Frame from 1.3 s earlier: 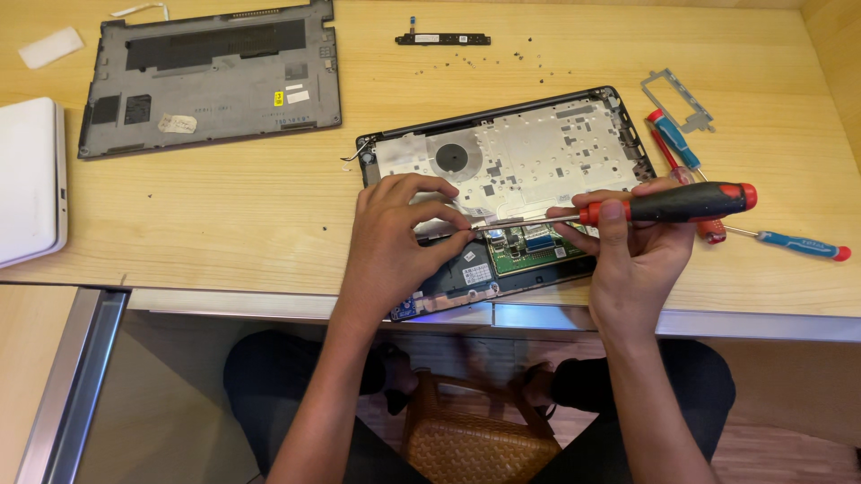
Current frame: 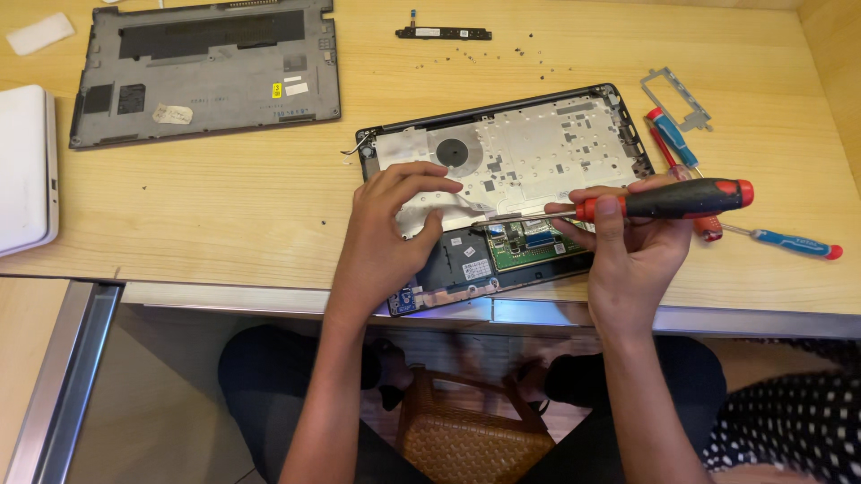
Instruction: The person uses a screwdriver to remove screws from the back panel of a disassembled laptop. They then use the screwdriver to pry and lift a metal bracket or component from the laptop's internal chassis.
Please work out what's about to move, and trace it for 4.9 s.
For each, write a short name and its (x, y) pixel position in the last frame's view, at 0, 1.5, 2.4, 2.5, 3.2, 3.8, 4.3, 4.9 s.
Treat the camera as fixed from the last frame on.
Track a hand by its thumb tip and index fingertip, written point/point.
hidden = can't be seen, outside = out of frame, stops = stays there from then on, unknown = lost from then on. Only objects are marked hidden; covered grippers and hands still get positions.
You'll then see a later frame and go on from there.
large red and black screwdriver: (627, 206) (621, 197) (620, 203) (621, 204) (609, 198) (572, 186) (600, 190) (599, 198)
left hand: (437, 211)/(459, 192) (470, 229)/(480, 214) (455, 227)/(459, 223) (456, 224)/(460, 219) (450, 215)/(462, 209) (448, 214)/(460, 209) (468, 231)/(483, 222) (466, 242)/(470, 244)
right hand: (609, 194)/(636, 194) (612, 194)/(626, 174) (614, 199)/(632, 179) (614, 198)/(633, 180) (597, 186)/(615, 177) (561, 174)/(574, 176) (593, 184)/(604, 166) (584, 195)/(596, 174)

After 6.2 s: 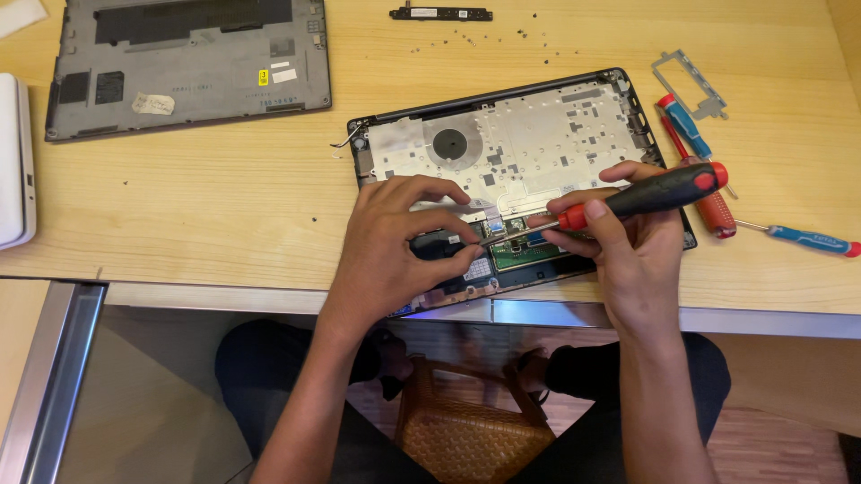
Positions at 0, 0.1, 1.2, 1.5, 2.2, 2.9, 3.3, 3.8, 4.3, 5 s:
large red and black screwdriver: (608, 207) (609, 207) (634, 203) (630, 208) (626, 209) (619, 208) (619, 208) (630, 206) (624, 208) (623, 210)
left hand: (477, 246)/(473, 245) (478, 245)/(473, 243) (469, 229)/(464, 228) (480, 233)/(483, 216) (469, 224)/(466, 225) (480, 240)/(479, 239) (477, 242)/(471, 242) (484, 238)/(483, 228) (478, 236)/(474, 240) (473, 236)/(473, 237)
right hand: (590, 199)/(610, 180) (591, 199)/(611, 179) (637, 190)/(655, 179) (618, 199)/(635, 182) (617, 202)/(633, 187) (602, 205)/(613, 191) (606, 206)/(617, 191) (616, 202)/(627, 187) (609, 204)/(622, 190) (608, 206)/(620, 190)

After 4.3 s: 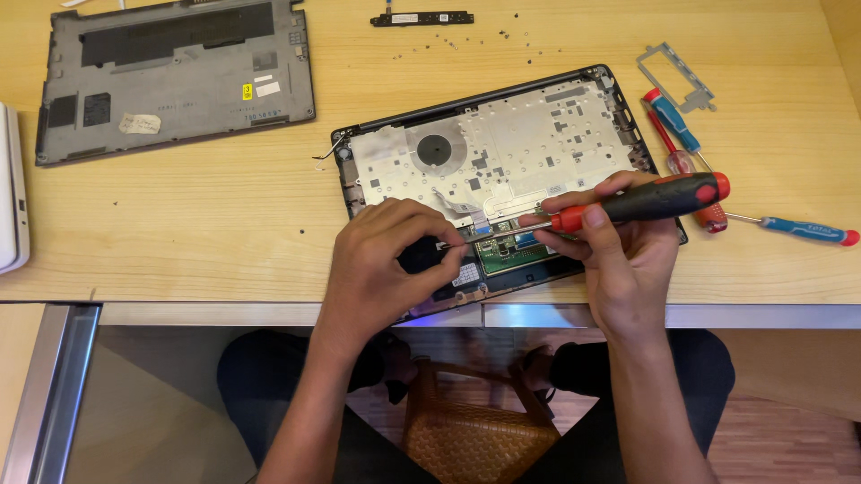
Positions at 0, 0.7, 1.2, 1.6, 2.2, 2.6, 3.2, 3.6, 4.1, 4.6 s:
large red and black screwdriver: (605, 210) (605, 211) (627, 206) (629, 207) (632, 209) (636, 220) (623, 240) stops
left hand: (460, 244)/(456, 248) (456, 244)/(456, 245) (445, 218)/(451, 221) (453, 222)/(448, 225) (452, 220)/(447, 225) (451, 220)/(445, 226) (439, 211)/(439, 224) (441, 212)/(442, 225) stops
right hand: (589, 207)/(604, 191) (589, 208)/(601, 191) (630, 199)/(640, 186) (630, 200)/(642, 187) (627, 202)/(642, 190) (624, 216)/(647, 207) (624, 236)/(643, 226) (621, 237)/(642, 226) (614, 243)/(640, 230) (618, 236)/(642, 226)

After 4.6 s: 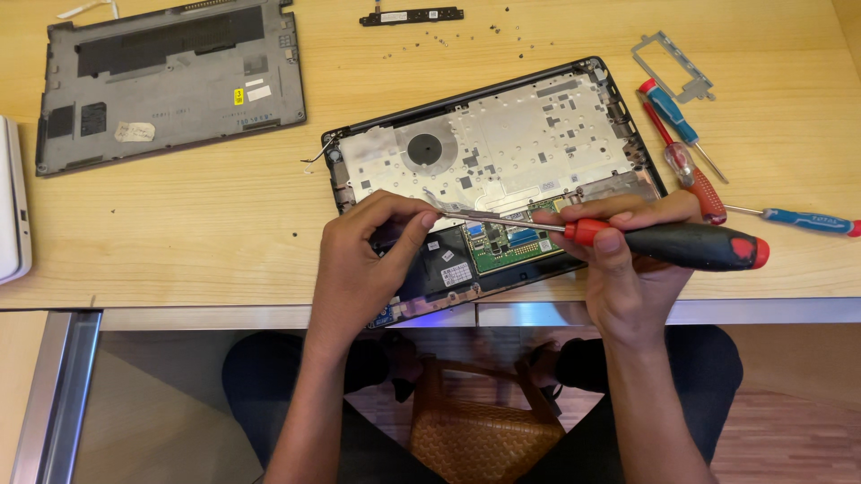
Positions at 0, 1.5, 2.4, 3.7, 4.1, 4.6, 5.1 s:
large red and black screwdriver: (611, 235) (615, 235) (613, 236) (639, 228) (601, 228) (588, 230) (589, 230)
right hand: (605, 233)/(630, 222) (609, 231)/(632, 222) (605, 234)/(630, 221) (614, 212)/(645, 204) (560, 219)/(591, 205) (549, 223)/(580, 210) (548, 223)/(580, 209)

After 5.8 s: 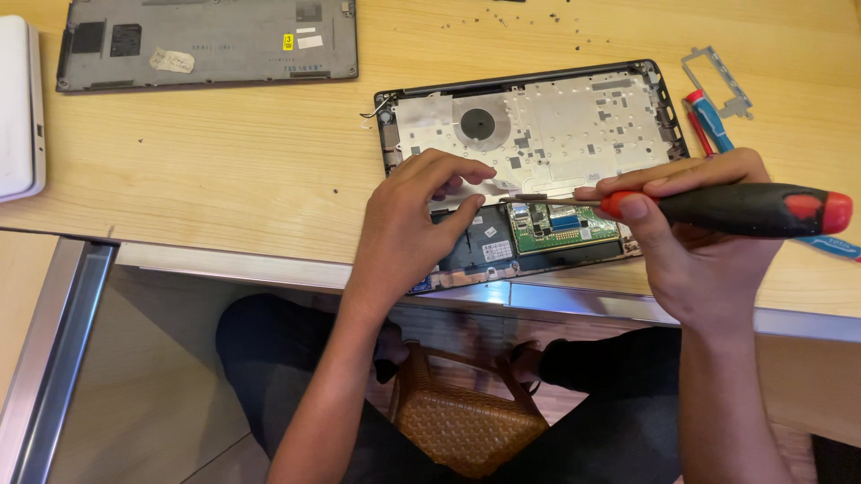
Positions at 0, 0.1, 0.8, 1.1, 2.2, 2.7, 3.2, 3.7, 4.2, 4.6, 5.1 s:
large red and black screwdriver: (667, 207) (671, 207) (662, 187) (672, 187) (670, 190) (666, 194) stops
left hand: (479, 199)/(491, 178) (479, 199)/(491, 178) (496, 208)/(493, 201) (498, 202)/(492, 194) (491, 194)/(492, 194) (491, 195)/(492, 193) (492, 198)/(497, 189) (488, 190)/(492, 187) (484, 188)/(491, 185) (489, 189)/(487, 190) (489, 190)/(486, 191)
right hand: (626, 195)/(664, 185) (627, 196)/(666, 183) (663, 164)/(661, 176) (677, 166)/(677, 173) (669, 172)/(674, 179) (658, 176)/(669, 181) (661, 178)/(672, 182) (664, 180)/(675, 183) (666, 179)/(673, 184) (665, 181)/(667, 186) (662, 183)/(662, 186)

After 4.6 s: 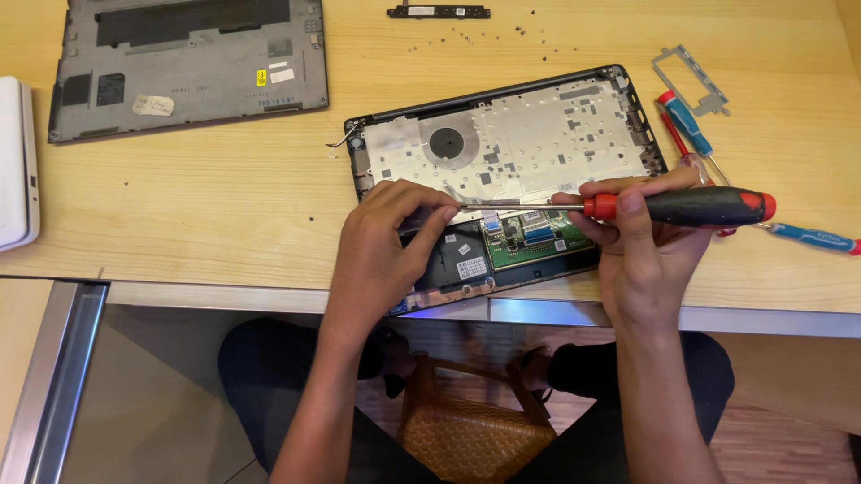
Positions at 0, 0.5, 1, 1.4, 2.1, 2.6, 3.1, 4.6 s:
large red and black screwdriver: (631, 206) (630, 209) (629, 209) (631, 207) (628, 209) (632, 210) (639, 196) (627, 184)
left hand: (453, 210)/(453, 210) (454, 211)/(453, 211) (453, 212)/(452, 210) (453, 210)/(455, 210) (451, 208)/(453, 214) (444, 203)/(460, 189) (445, 222)/(458, 203) (448, 225)/(456, 204)
right hand: (625, 191)/(631, 194) (622, 194)/(626, 196) (616, 196)/(630, 193) (622, 195)/(634, 193) (619, 197)/(630, 194) (628, 197)/(641, 196) (638, 164)/(640, 182) (627, 151)/(627, 170)

